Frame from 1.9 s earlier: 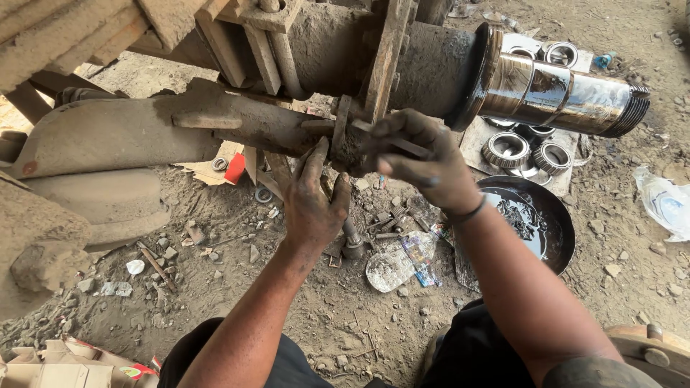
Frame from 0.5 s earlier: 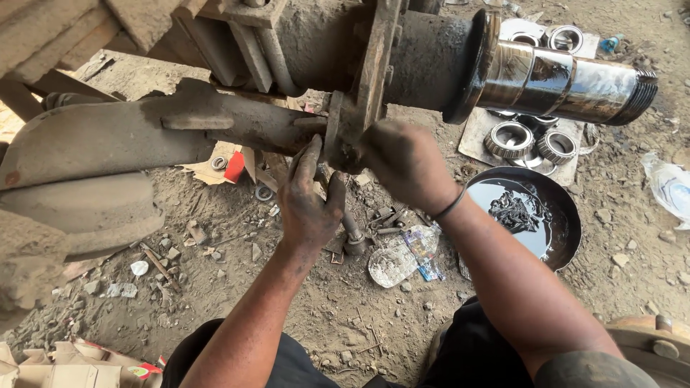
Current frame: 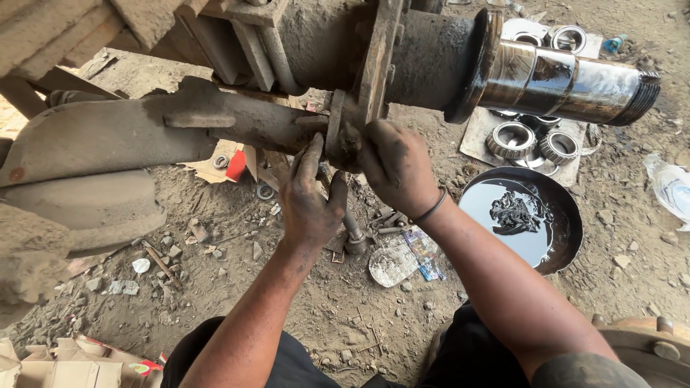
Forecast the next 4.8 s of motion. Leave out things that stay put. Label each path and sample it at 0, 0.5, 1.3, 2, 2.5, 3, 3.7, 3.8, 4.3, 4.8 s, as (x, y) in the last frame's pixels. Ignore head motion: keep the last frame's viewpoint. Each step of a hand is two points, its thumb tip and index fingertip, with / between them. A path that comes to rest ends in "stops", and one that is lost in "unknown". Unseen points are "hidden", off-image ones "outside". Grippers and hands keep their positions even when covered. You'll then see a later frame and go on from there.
thin flat metal scraper blade: hidden (353, 141) (356, 146) (359, 149) hidden hidden hidden hidden (353, 156) (365, 164)
right hand: (367, 140)/(369, 143) (362, 145)/(364, 148) (362, 158)/(366, 163) (371, 144)/(369, 146) (373, 152)/(371, 157) (367, 161)/(366, 166) (361, 138)/(361, 144) (350, 150)/(352, 157) (359, 158)/(361, 159) (374, 163)/(377, 170)

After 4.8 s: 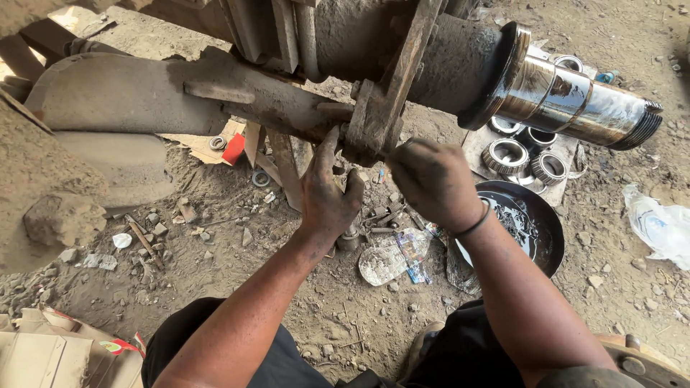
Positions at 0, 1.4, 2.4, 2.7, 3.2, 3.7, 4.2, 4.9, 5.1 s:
thin flat metal scraper blade: (382, 157) (376, 156) (398, 145) (407, 177) (393, 158) (379, 140) (407, 137) (416, 155) (418, 160)
right hand: (391, 158)/(393, 165) (387, 159)/(389, 166) (390, 152)/(392, 162) (384, 162)/(383, 171) (387, 159)/(386, 167) (391, 144)/(391, 152) (389, 140)/(385, 148) (403, 146)/(400, 152) (403, 158)/(399, 164)

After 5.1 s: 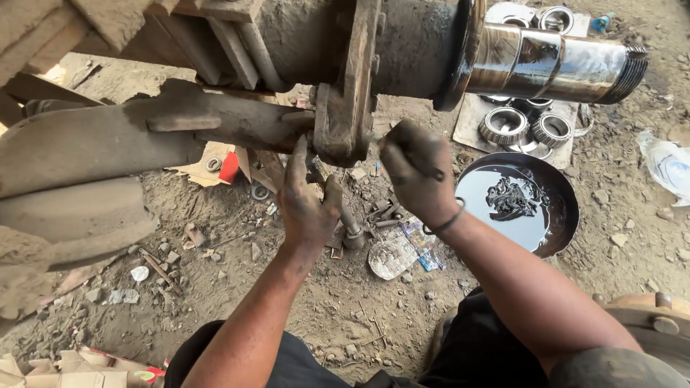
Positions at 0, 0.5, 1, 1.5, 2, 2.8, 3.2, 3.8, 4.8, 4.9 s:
thin flat metal scraper blade: (395, 151) (366, 173) (353, 175) (347, 170) (348, 165) (347, 160) (339, 167) hidden hidden hidden
left hand: (333, 175)/(301, 137) (338, 179)/(335, 177) (347, 176)/(349, 178) (349, 172)/(347, 169) (352, 167)/(353, 169) (346, 170)/(353, 178) (341, 172)/(346, 183) stops
right hand: (379, 152)/(376, 158) (368, 177)/(375, 175) (357, 195)/(354, 188) (355, 186)/(346, 194) (358, 172)/(361, 193) (358, 173)/(366, 200) (354, 178)/(360, 206) (348, 170)/(348, 194) stops

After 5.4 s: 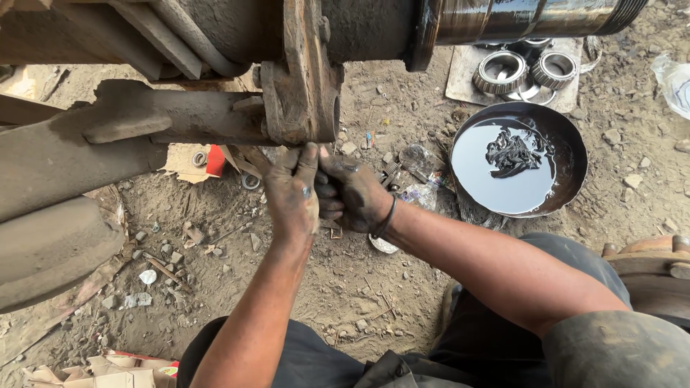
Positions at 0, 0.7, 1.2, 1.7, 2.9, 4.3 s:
thin flat metal scraper blade: (309, 137) (311, 131) (332, 142) (325, 141) (320, 107) (337, 116)
left hand: (310, 150)/(323, 160) (310, 148)/(321, 160) (301, 145)/(305, 154) (301, 135)/(258, 99) (305, 138)/(247, 91) (305, 138)/(249, 92)
right hand: (324, 150)/(327, 177) (327, 145)/(327, 178) (329, 160)/(336, 166) (327, 165)/(331, 159) (345, 151)/(334, 99) (383, 130)/(349, 113)

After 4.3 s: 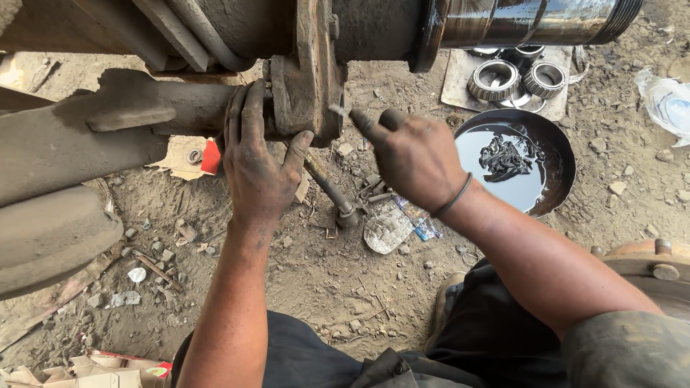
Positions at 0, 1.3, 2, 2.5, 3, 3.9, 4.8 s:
thin flat metal scraper blade: (343, 112) (351, 101) (360, 123) (359, 125) (357, 109) (346, 155) (312, 157)
right hand: (387, 128)/(354, 110) (385, 108)/(363, 104) (367, 134)/(352, 126) (368, 124)/(358, 116) (371, 116)/(362, 113) (362, 164)/(358, 165) (334, 177)/(332, 170)

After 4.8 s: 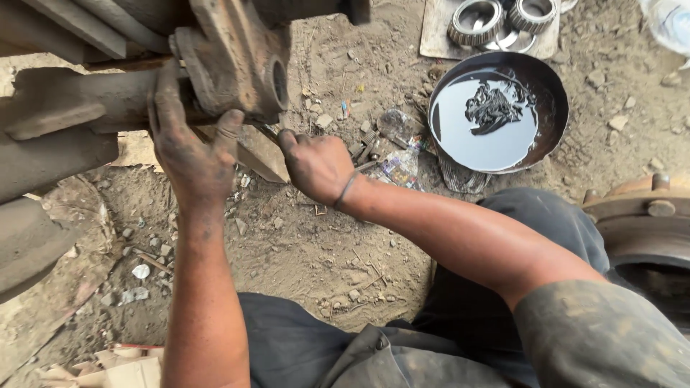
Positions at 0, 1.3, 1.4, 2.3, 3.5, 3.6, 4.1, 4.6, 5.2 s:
thin flat metal scraper blade: (270, 134) (286, 133) (286, 133) (286, 130) (288, 104) (283, 119) (288, 91) (287, 98) (286, 68)
right hand: (297, 152)/(293, 144) (286, 141)/(285, 123) (290, 145)/(291, 122) (292, 139)/(286, 123) (287, 108)/(281, 96) (291, 124)/(285, 115) (295, 109)/(289, 96) (296, 108)/(289, 100) (292, 76)/(283, 87)

